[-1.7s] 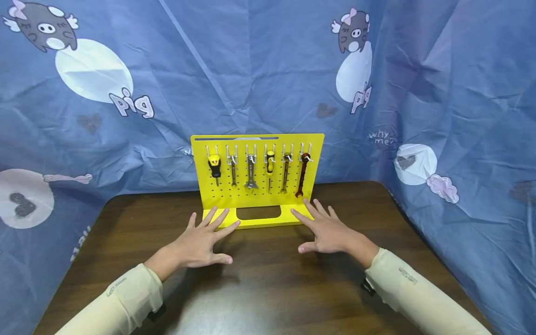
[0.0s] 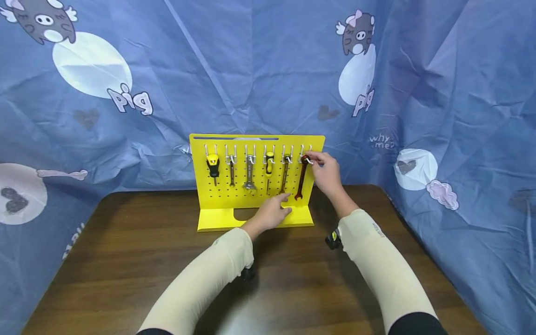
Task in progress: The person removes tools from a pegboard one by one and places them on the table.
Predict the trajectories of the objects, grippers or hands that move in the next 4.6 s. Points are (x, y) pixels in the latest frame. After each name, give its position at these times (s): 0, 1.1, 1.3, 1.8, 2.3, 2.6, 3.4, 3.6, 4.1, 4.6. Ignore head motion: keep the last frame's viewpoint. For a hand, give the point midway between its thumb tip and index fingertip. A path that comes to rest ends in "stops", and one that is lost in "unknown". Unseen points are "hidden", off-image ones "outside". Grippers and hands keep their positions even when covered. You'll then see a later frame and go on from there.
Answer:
red combination wrench: (301, 178) (301, 182) (302, 182) (304, 184) (305, 188) (308, 190) (310, 191) (312, 195) (313, 211) (314, 231)
left hand: (288, 199) (291, 201) (293, 203) (298, 205) (298, 208) (301, 211) (305, 217) (306, 219) (310, 236) (313, 257)
right hand: (304, 157) (302, 158) (303, 159) (304, 160) (304, 161) (305, 162) (308, 163) (308, 164) (308, 178) (306, 196)

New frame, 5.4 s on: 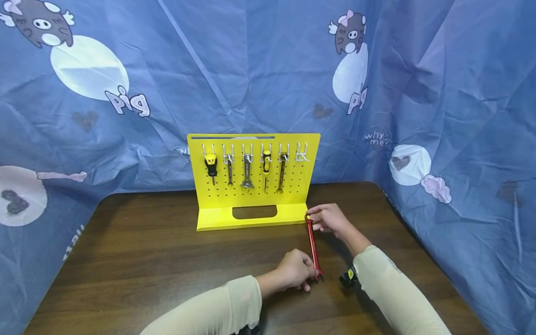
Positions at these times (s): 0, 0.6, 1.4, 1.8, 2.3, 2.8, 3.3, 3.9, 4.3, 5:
gold combination wrench: (282, 173) (282, 173) (282, 173) (282, 173) (282, 173) (282, 173) (282, 173) (283, 175) (283, 178) (285, 184)
left hand: (311, 271) (311, 276) (309, 275) (309, 275) (309, 275) (306, 260) (280, 200) (275, 191) (279, 195) (280, 203)
right hand: (304, 213) (301, 220) (301, 222) (299, 223) (300, 223) (297, 204) (286, 168) (281, 161) stops

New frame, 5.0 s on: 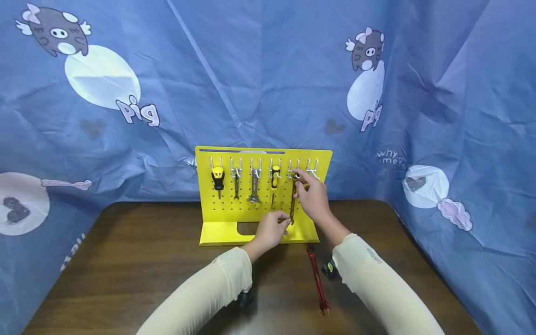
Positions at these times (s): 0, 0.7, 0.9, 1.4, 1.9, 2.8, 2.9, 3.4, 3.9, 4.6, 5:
gold combination wrench: (293, 198) (295, 201) (295, 201) (295, 202) (295, 198) (295, 197) (295, 197) (296, 198) (300, 206) (299, 250) (300, 261)
left hand: (287, 218) (290, 221) (291, 221) (292, 220) (292, 219) (290, 219) (289, 220) (293, 222) (296, 231) (296, 272) (296, 287)
right hand: (291, 174) (291, 175) (291, 176) (293, 175) (292, 174) (292, 173) (292, 174) (293, 173) (295, 179) (294, 220) (293, 231)

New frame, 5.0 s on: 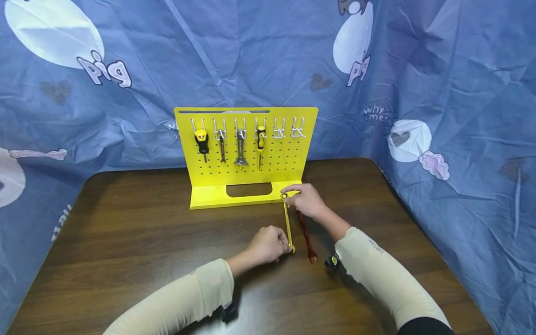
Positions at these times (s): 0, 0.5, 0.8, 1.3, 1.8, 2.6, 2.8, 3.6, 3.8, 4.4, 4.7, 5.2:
gold combination wrench: (288, 222) (288, 229) (290, 230) stops
left hand: (285, 245) (286, 252) (287, 251) (287, 251) (287, 252) (267, 188) (257, 171) (261, 171) (260, 171) (258, 172) stops
right hand: (281, 195) (282, 202) (284, 203) (283, 204) (283, 205) (271, 159) (264, 145) (258, 134) stops

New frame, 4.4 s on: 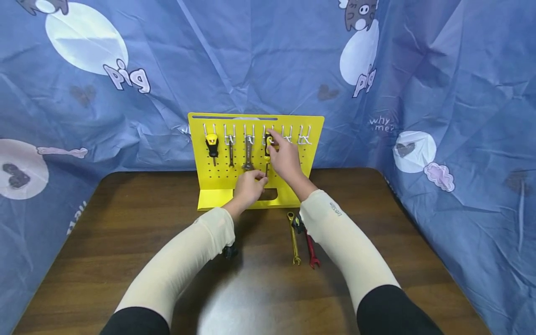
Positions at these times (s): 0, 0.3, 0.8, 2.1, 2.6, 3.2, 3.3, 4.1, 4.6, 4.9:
long yellow and black screwdriver: (268, 154) (269, 155) (269, 155) (269, 157) (269, 158) (270, 162) (270, 162) (275, 179) (278, 208) (279, 223)
left hand: (265, 177) (267, 178) (268, 179) (268, 180) (269, 182) (269, 185) (269, 186) (276, 205) (278, 233) (279, 248)
right hand: (265, 138) (266, 138) (266, 138) (266, 139) (266, 141) (267, 144) (267, 144) (270, 159) (272, 186) (273, 201)

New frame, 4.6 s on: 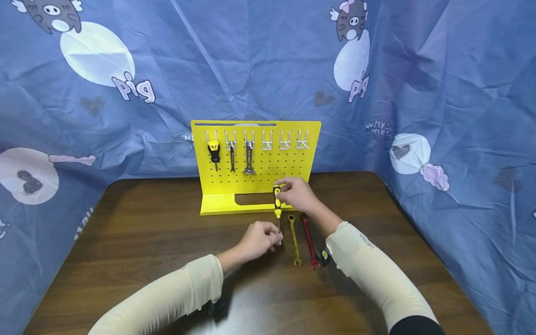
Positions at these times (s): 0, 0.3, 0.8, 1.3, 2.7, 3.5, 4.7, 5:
long yellow and black screwdriver: (278, 210) (280, 225) (281, 234) stops
silver adjustable wrench: (249, 159) (249, 159) (249, 159) (249, 159) (249, 158) (250, 164) (252, 171) (253, 172)
left hand: (279, 235) (280, 249) (281, 258) (280, 258) (245, 174) (245, 177) (249, 186) (249, 187)
right hand: (272, 189) (274, 204) (275, 215) (275, 217) (247, 151) stops

